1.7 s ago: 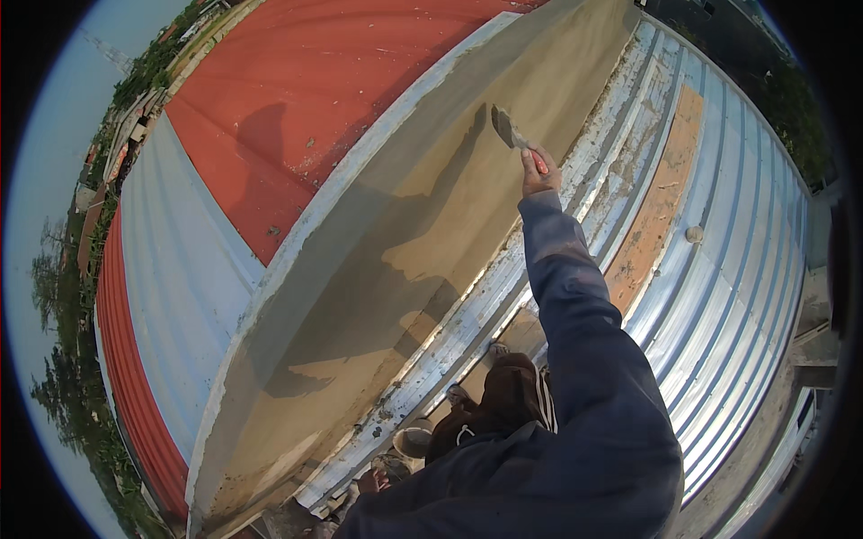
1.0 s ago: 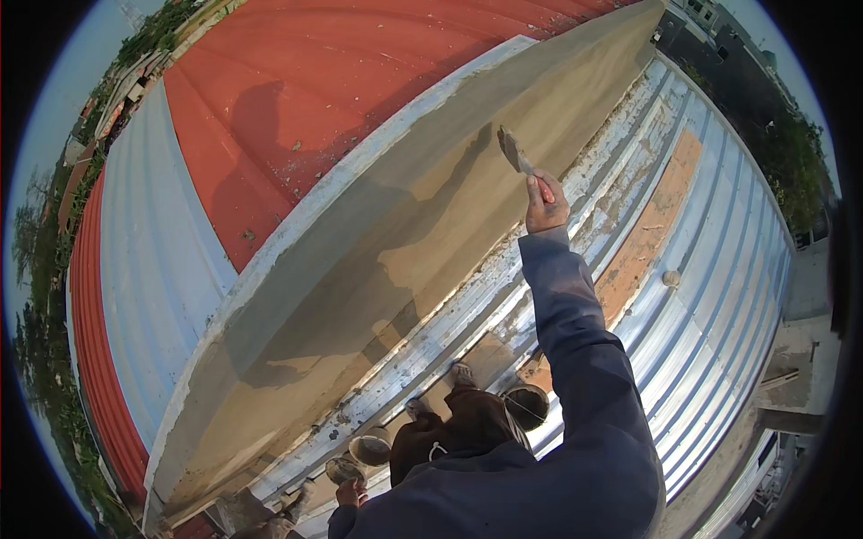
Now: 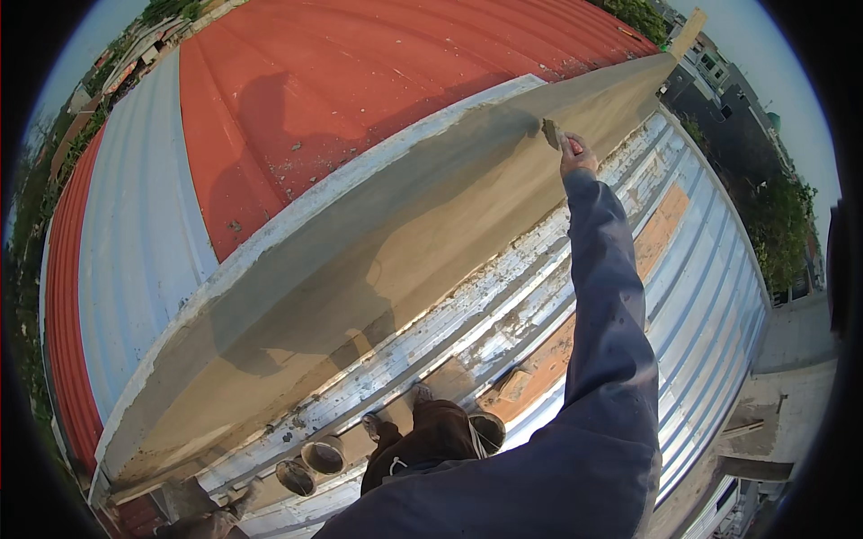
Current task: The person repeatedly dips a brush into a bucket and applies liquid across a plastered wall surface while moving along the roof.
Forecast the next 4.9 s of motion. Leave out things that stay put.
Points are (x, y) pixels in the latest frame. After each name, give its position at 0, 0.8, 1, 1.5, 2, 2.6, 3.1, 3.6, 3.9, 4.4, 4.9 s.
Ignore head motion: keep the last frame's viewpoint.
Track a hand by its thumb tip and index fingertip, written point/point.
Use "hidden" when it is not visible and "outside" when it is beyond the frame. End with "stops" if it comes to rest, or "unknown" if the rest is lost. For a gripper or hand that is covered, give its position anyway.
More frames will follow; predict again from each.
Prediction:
paintbrush with red-tipped handle: (558, 139) (346, 257) (360, 243) (218, 327) (144, 342) (173, 325) (187, 344) (201, 337) (201, 341) (211, 310) (132, 378)
left hand: (335, 497)/(341, 499) (352, 497)/(358, 497) (352, 494)/(357, 492) (358, 500)/(363, 497) (364, 501)/(370, 498) (378, 506)/(382, 502) (367, 504)/(371, 502) (379, 507)/(383, 504) stops
right hand: (561, 135)/(564, 135) (364, 264)/(363, 256) (363, 252)/(366, 244) (218, 302)/(225, 295) (129, 320)/(136, 313) (158, 302)/(165, 295) (180, 325)/(185, 316) (185, 328)/(191, 317) (188, 328)/(192, 318) (198, 302)/(204, 292) (124, 376)/(125, 365)

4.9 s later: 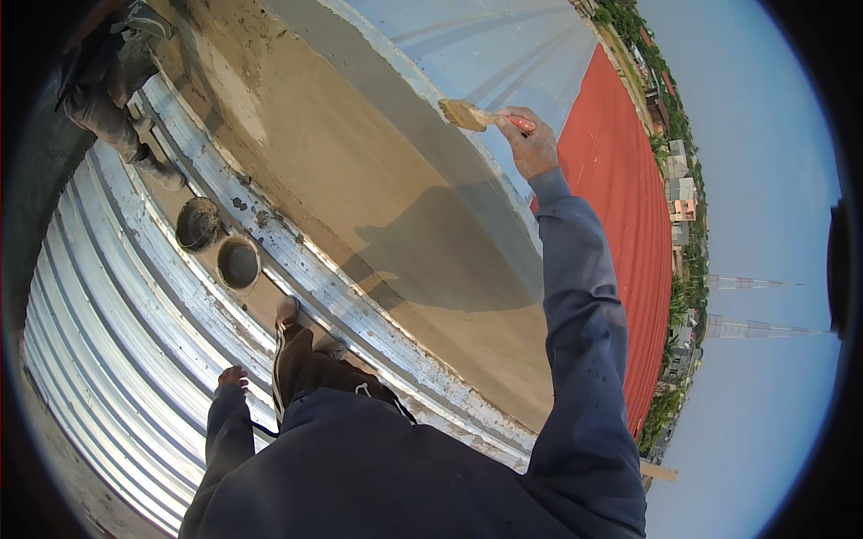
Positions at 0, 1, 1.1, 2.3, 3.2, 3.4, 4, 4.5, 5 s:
paintbrush with red-tipped handle: (483, 119) (382, 24) (374, 14) (418, 320) (422, 349) (412, 344) (415, 352) (420, 341) (418, 312)
left hand: (236, 365)/(240, 366) (228, 361)/(232, 361) (233, 376)/(237, 376) (254, 380)/(258, 382) (241, 365)/(243, 364) (234, 358)/(236, 358) (236, 362)/(238, 361) (261, 387)/(265, 389) (289, 415)/(294, 417)
right hand: (498, 118)/(500, 115) (394, 19)/(400, 14) (388, 8)/(392, 4) (429, 316)/(434, 315) (428, 354)/(428, 355) (421, 352)/(420, 351) (410, 370)/(410, 370) (427, 356)/(424, 362) (433, 326)/(432, 327)

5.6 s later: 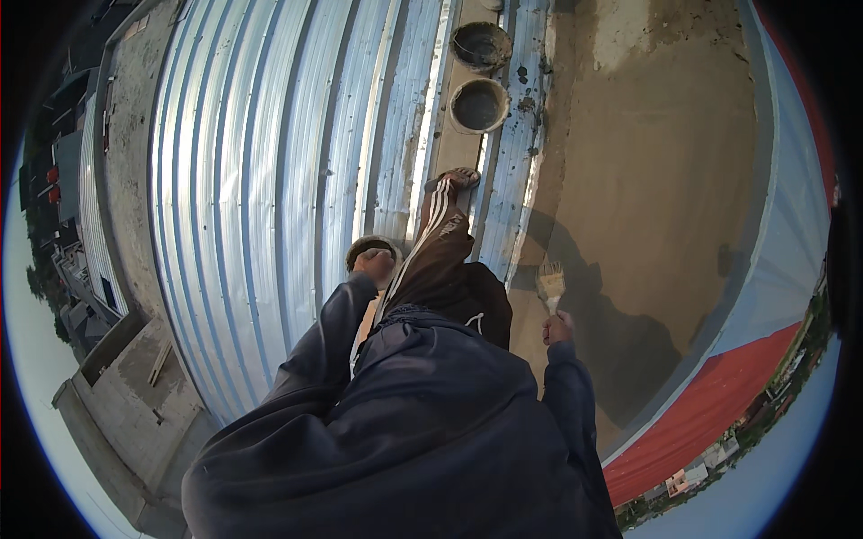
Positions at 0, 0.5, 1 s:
paintbrush with red-tipped handle: (552, 294) (556, 291) (537, 242)
left hand: (386, 252)/(389, 257) (388, 308)/(391, 310) (392, 294)/(383, 296)
right hand: (549, 319)/(552, 310) (560, 313)/(562, 307) (544, 262)/(546, 256)

